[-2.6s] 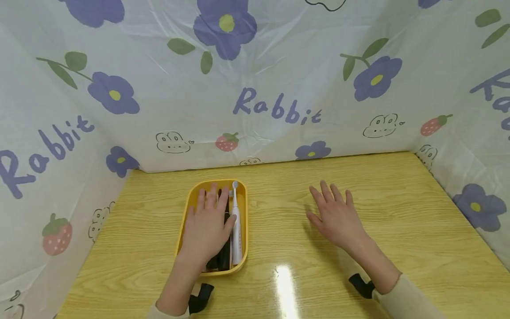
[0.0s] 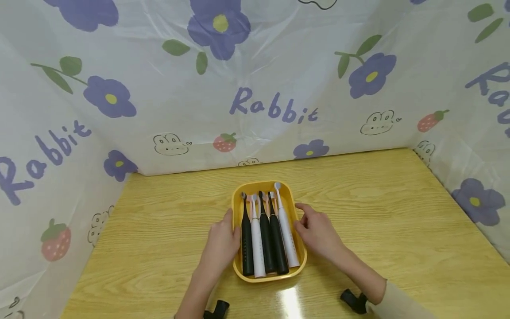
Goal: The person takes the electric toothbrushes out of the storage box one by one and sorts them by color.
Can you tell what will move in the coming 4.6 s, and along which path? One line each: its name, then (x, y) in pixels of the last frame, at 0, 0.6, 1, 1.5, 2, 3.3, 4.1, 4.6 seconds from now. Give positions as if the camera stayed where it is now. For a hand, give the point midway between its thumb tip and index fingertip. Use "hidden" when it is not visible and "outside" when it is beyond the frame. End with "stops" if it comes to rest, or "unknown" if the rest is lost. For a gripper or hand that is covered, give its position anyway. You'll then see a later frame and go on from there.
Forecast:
white electric toothbrush: (285, 228) (285, 228) (285, 228) (283, 224) (284, 224) (291, 222) (298, 206) (304, 195)
left hand: (228, 216) (232, 218) (234, 218) (241, 221) stops
right hand: (287, 212) (279, 193) (269, 189) (271, 188) (268, 189) (274, 216) (284, 198) (291, 185)

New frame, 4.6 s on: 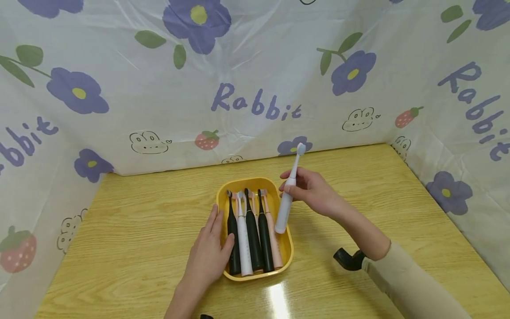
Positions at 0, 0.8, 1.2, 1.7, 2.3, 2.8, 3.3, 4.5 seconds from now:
white electric toothbrush: (288, 193) (299, 175) (306, 170) (308, 163) (304, 162) stops
right hand: (276, 183) (290, 164) (296, 160) (297, 157) (293, 157) (291, 159) (305, 149) (251, 193)

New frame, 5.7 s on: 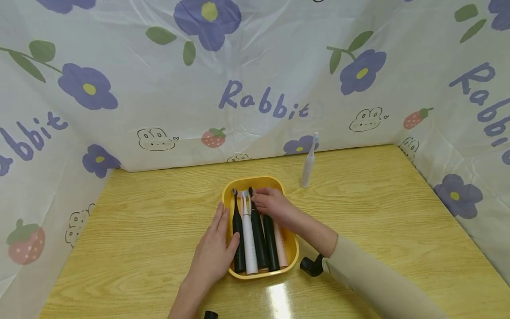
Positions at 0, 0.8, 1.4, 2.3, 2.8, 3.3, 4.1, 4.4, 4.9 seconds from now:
black electric toothbrush: (258, 230) (258, 228) (261, 225) (262, 222) (274, 206) (293, 188) (342, 157) (351, 155) (367, 153)
right hand: (248, 193) (242, 197) (249, 206) (251, 213) (262, 196) (282, 178) (330, 150) (340, 148) (356, 147)

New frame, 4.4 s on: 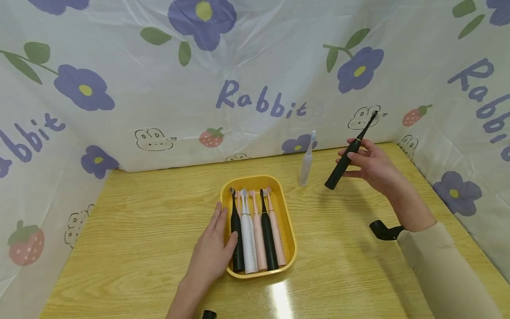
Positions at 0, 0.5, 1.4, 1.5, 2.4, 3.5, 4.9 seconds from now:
black electric toothbrush: (348, 154) (365, 151) (356, 155) stops
right hand: (338, 147) (354, 145) (347, 151) (346, 152) (358, 141) (263, 179) (246, 194)

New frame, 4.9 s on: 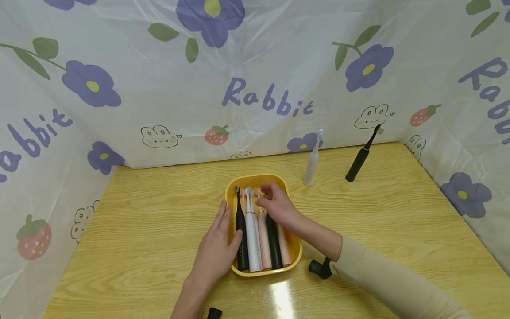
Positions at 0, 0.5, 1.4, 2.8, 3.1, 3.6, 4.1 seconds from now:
black electric toothbrush: (273, 230) (272, 229) (267, 226) (294, 196) (321, 187) (352, 179) (369, 171)
right hand: (251, 193) (256, 187) (251, 209) (283, 191) (310, 181) (337, 174) (355, 166)

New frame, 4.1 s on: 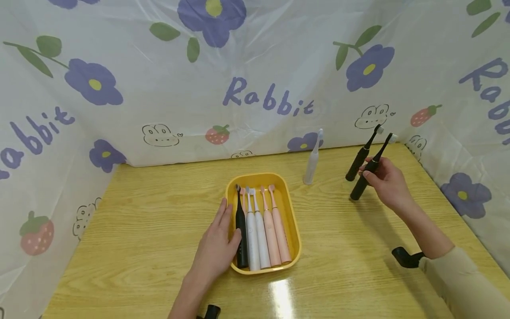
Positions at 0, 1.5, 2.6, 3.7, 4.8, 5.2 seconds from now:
right hand: (355, 166) (360, 158) (298, 175) (247, 194) (245, 192) (241, 196)

